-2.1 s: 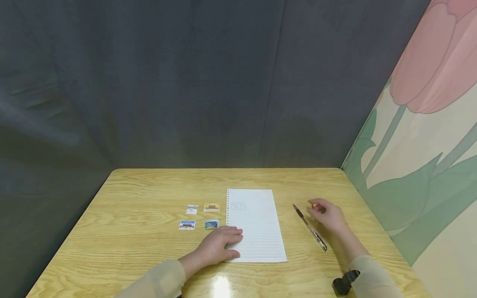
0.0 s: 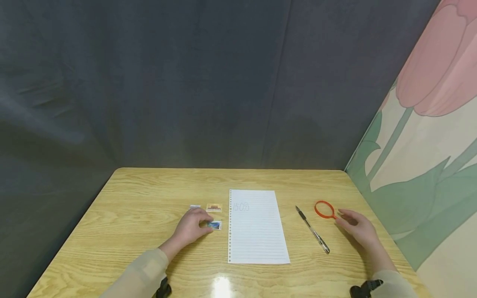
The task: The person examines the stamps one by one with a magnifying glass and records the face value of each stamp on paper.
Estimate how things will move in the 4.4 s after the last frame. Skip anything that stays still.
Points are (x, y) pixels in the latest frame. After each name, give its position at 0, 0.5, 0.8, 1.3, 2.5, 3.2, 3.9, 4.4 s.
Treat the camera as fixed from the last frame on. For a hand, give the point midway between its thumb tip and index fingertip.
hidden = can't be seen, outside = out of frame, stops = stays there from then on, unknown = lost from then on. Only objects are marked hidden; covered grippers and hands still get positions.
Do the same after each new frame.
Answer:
orange magnifying glass: (332, 214) (331, 214) (332, 215) (332, 216) (272, 211) (236, 218) (227, 222) (225, 222)
right hand: (343, 216) (342, 217) (341, 219) (342, 220) (283, 213) (246, 220) (237, 223) (236, 223)

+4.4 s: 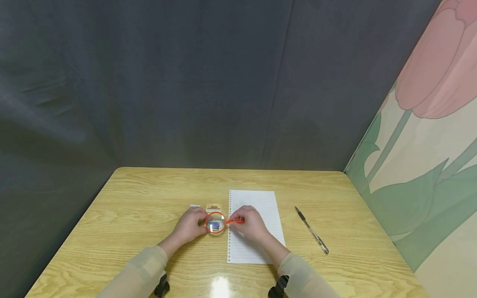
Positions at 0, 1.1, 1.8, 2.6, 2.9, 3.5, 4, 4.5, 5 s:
orange magnifying glass: (224, 222) (224, 222) (249, 218) (307, 211) (321, 214) (338, 220) stops
left hand: (214, 227) (215, 226) (218, 225) (238, 229) (245, 236) (249, 244) (248, 246) unknown
right hand: (235, 223) (235, 224) (259, 221) (317, 214) (331, 217) (347, 222) (350, 224) (349, 220) (319, 213)

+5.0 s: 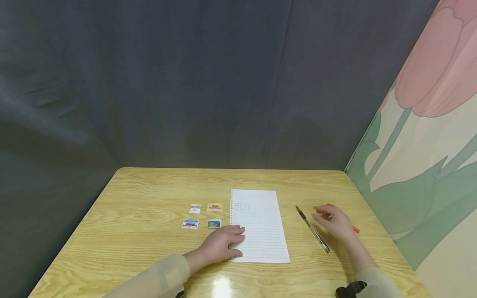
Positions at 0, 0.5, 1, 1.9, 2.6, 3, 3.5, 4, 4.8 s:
black ballpoint pen: (312, 228) (312, 228) (312, 228) (305, 226) (307, 209) (292, 201) (282, 199) (282, 199) (280, 202)
right hand: (320, 212) (309, 215) (308, 217) (301, 212) (293, 202) (279, 201) (272, 203) (273, 203) (272, 208)

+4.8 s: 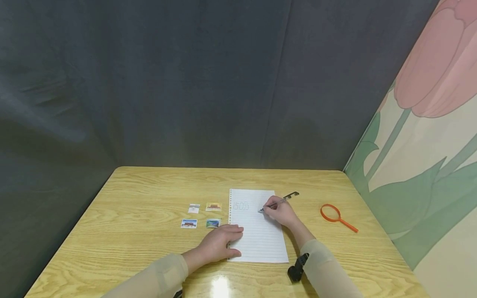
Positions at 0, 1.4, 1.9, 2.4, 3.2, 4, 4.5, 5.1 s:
black ballpoint pen: (279, 202) (282, 201) (284, 204) (286, 205) (287, 202) (288, 201) (290, 201) (294, 202)
right hand: (271, 208) (273, 204) (275, 208) (277, 210) (278, 207) (280, 204) (280, 204) (284, 204)

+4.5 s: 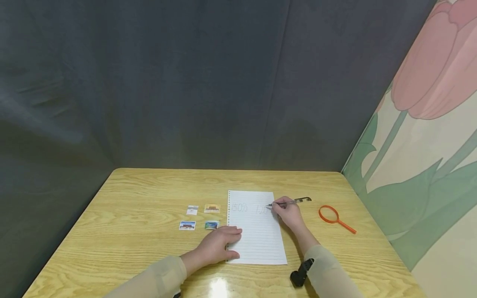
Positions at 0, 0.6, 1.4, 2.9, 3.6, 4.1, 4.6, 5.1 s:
black ballpoint pen: (288, 202) (292, 203) (290, 203) (294, 205) (290, 207) (292, 204) (293, 207) (297, 207)
right hand: (279, 205) (283, 206) (281, 206) (284, 207) (282, 212) (284, 208) (284, 212) (287, 212)

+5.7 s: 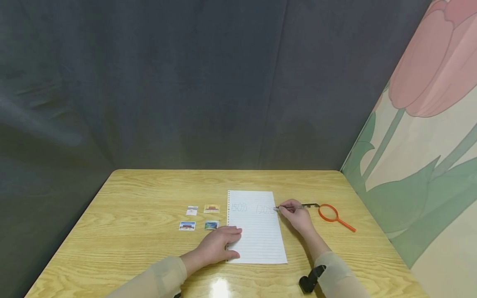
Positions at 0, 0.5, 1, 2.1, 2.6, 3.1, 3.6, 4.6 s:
black ballpoint pen: (297, 206) (299, 212) (291, 218) (316, 225) (318, 227) stops
right hand: (286, 208) (286, 207) (289, 204) (310, 212) (310, 217) (308, 218) (313, 216) (345, 213)

